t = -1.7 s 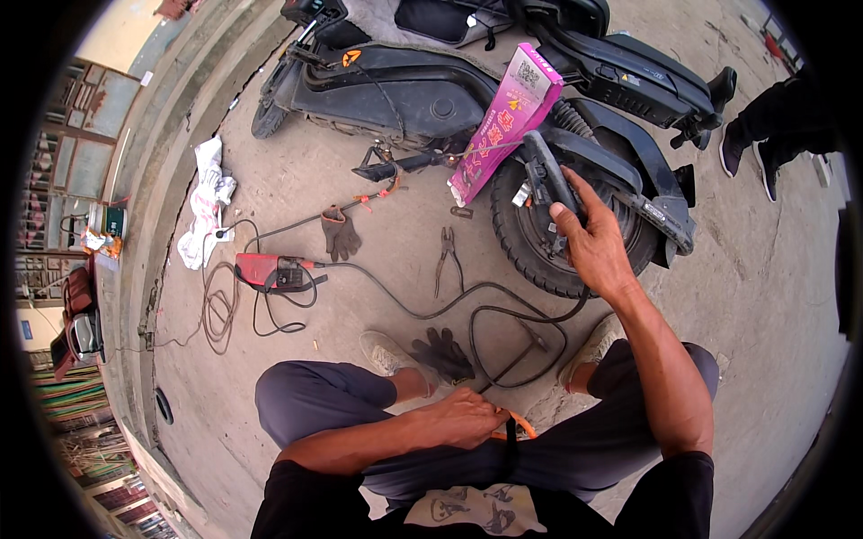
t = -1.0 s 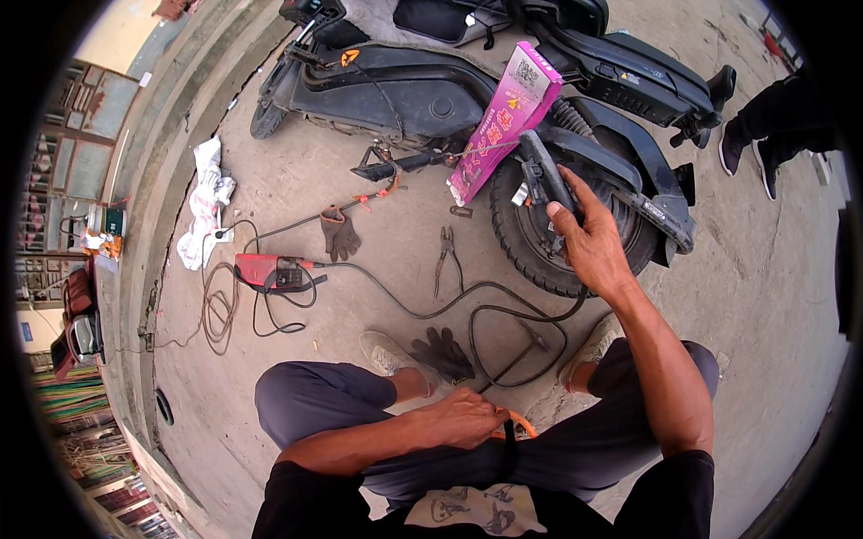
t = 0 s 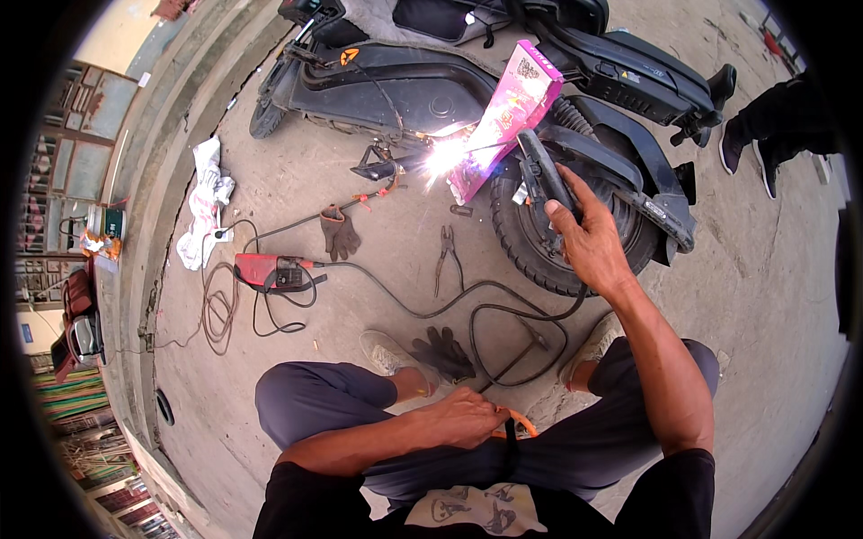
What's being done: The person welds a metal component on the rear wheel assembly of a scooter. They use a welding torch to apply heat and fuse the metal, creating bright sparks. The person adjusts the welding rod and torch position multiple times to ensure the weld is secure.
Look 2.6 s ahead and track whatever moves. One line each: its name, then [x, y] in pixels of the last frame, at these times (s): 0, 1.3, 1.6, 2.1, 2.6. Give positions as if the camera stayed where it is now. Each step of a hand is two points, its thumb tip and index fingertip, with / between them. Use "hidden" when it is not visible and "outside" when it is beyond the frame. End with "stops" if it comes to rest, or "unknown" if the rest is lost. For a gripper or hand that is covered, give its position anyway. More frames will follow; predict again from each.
black welding torch with rod: [545, 174] [581, 195] [582, 218] [528, 307] [492, 346]
left hand: [487, 427]/[491, 417] [495, 432]/[498, 422] [496, 433]/[501, 421] [496, 467]/[499, 455] [378, 463]/[382, 448]
right hand: [551, 204]/[558, 176] [584, 234]/[587, 223] [583, 258]/[591, 251] [549, 339]/[555, 338] [504, 376]/[517, 362]

